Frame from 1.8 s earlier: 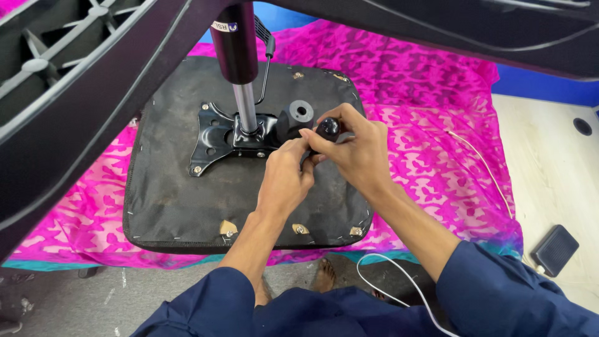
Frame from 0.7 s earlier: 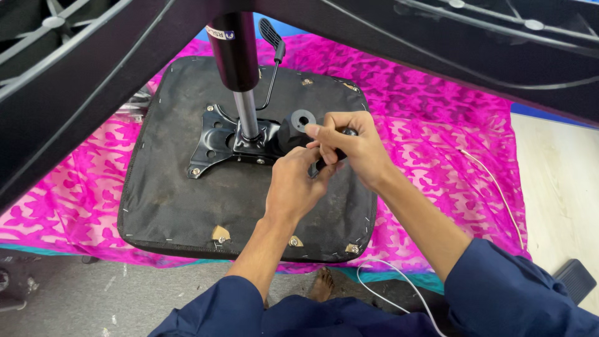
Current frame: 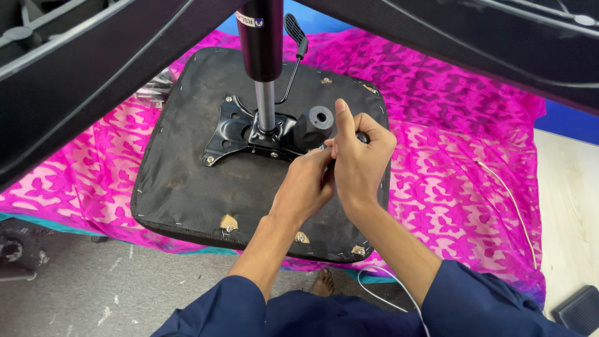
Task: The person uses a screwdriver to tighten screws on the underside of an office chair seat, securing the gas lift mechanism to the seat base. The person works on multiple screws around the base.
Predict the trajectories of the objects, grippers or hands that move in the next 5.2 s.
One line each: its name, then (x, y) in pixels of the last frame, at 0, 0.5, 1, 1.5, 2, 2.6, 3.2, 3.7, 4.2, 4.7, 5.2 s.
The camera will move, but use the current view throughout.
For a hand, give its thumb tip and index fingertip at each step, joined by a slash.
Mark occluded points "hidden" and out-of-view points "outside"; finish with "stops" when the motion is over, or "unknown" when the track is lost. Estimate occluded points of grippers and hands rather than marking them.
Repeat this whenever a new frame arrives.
black-handled screwdriver: (352, 144) (347, 140) (343, 150) (343, 143) (347, 141) (350, 157) (356, 177) (368, 207) (359, 205) (350, 213) (337, 203)
left hand: (332, 171)/(336, 161) (335, 168)/(343, 142) (362, 161)/(348, 146) (357, 154)/(343, 154) (358, 160)/(346, 157) (354, 170)/(339, 176) (370, 190)/(363, 175) (302, 227)/(307, 216) (299, 237)/(297, 226) stops
right hand: (342, 102)/(340, 145) (334, 99)/(341, 139) (323, 116)/(328, 151) (323, 117)/(330, 159) (337, 110)/(334, 152) (340, 127)/(338, 168) (329, 182)/(334, 191) (389, 156)/(382, 187) (352, 196)/(371, 194) (349, 203)/(368, 204) (359, 183)/(340, 175)

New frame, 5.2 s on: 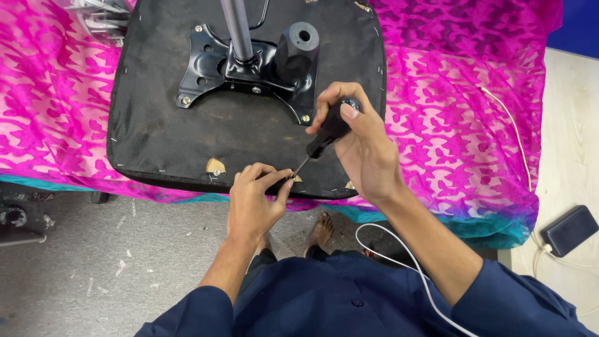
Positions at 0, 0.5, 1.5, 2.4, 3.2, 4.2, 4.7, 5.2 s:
black-handled screwdriver: (326, 136) (319, 159) (311, 153) (307, 155) (312, 144) (320, 156) (313, 142) (317, 157)
left hand: (291, 183)/(290, 171) (301, 185)/(292, 176) (293, 181)/(298, 176) (298, 183)/(294, 176) (296, 183)/(296, 176) (298, 185)/(289, 176) (294, 183)/(295, 172) (301, 191)/(293, 177)
right hand: (349, 110)/(327, 103) (278, 155)/(307, 149) (282, 161)/(312, 134) (278, 174)/(296, 147) (286, 158)/(298, 130) (284, 159)/(317, 137) (313, 132)/(302, 106) (295, 142)/(315, 137)

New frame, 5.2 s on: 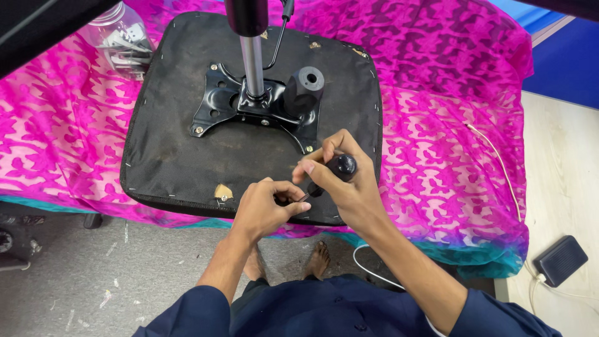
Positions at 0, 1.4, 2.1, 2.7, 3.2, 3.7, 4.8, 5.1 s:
black-handled screwdriver: (328, 177) (306, 170) (326, 178) (336, 172) (323, 161) (327, 162) (309, 155) (324, 165)
left hand: (307, 210)/(300, 197) (297, 199)/(299, 190) (299, 199)/(294, 193) (294, 199)/(300, 190) (290, 197)/(298, 189) (292, 193)/(297, 186) (295, 179)/(299, 173) (290, 186)/(305, 176)
right hand: (309, 163)/(327, 159) (288, 183)/(296, 154) (296, 166)/(322, 151) (314, 160)/(341, 154) (311, 165)/(328, 140) (324, 141)/(332, 133) (288, 162)/(306, 138) (295, 152)/(323, 137)

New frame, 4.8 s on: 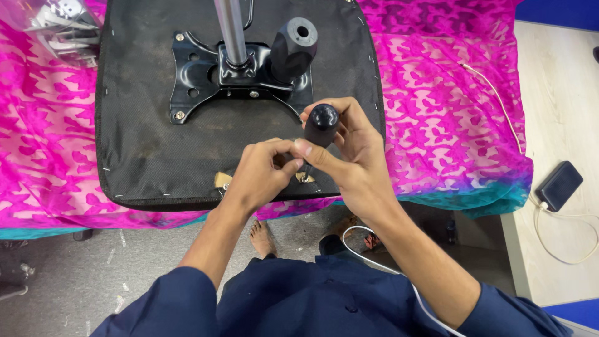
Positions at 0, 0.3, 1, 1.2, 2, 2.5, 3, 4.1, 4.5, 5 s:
black-handled screwdriver: (317, 134) (337, 144) (362, 144) (375, 141) (441, 147) (443, 151) (446, 147) (451, 160) (444, 155) (449, 144)
left hand: (302, 161)/(304, 153) (301, 171)/(314, 157) (302, 174)/(307, 162) (297, 174)/(307, 162) (376, 156)/(376, 145) (375, 165)/(376, 155) (402, 139)/(406, 118) (508, 171)/(504, 138) (496, 140)/(498, 130) (510, 134)/(494, 111)
right hand: (301, 149)/(316, 118) (306, 135)/(334, 113) (341, 137)/(375, 117) (366, 126)/(393, 110) (422, 140)/(446, 124) (425, 147)/(447, 132) (415, 153)/(437, 128) (414, 175)/(420, 143) (429, 165)/(427, 136) (434, 167)/(425, 138)

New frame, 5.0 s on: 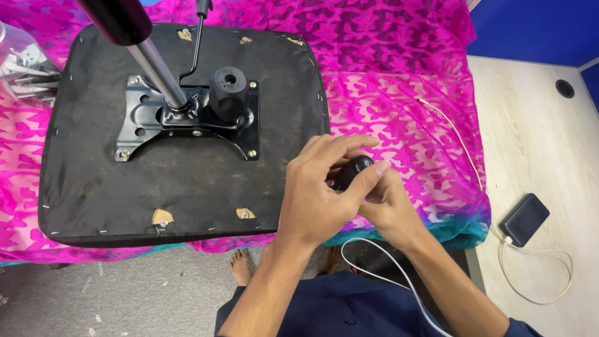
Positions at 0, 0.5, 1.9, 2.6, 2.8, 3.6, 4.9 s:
black-handled screwdriver: (348, 175) (339, 184) (343, 168) (341, 165) (342, 159) stops
left hand: (384, 167)/(375, 144) (370, 190)/(364, 165) (372, 172)/(367, 147) (376, 169)/(369, 149) (369, 160)/(366, 139) (362, 157)/(366, 131) (370, 160)/(359, 148)
right hand: (345, 197)/(339, 168) (323, 190)/(330, 165) (327, 182)/(331, 159) (329, 177)/(341, 158) (331, 177)/(327, 157) (346, 182)/(336, 155) (335, 182)/(328, 165)

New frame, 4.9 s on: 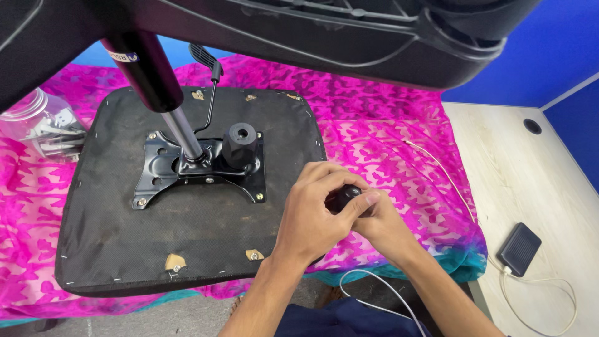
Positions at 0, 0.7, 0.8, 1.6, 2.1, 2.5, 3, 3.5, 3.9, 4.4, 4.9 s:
black-handled screwdriver: (343, 199) (340, 191) (340, 192) (331, 198) (322, 196) (314, 188) (327, 199) (323, 204) (325, 211) (329, 198) (326, 203)
left hand: (373, 199)/(361, 187) (361, 187)/(363, 172) (356, 187)/(360, 172) (350, 201)/(349, 183) (340, 194)/(346, 179) (334, 178)/(338, 167) (346, 199)/(348, 181) (340, 214)/(340, 194) (339, 213)/(346, 194) (332, 199)/(341, 181) (342, 206)/(341, 188)
right hand: (341, 219)/(333, 203) (336, 201)/(328, 182) (336, 200)/(328, 180) (323, 203)/(323, 181) (320, 206)/(329, 170) (318, 206)/(321, 156) (311, 207)/(327, 155) (321, 214)/(338, 162) (321, 222)/(335, 172) (326, 216)/(337, 165) (325, 219)/(343, 171)

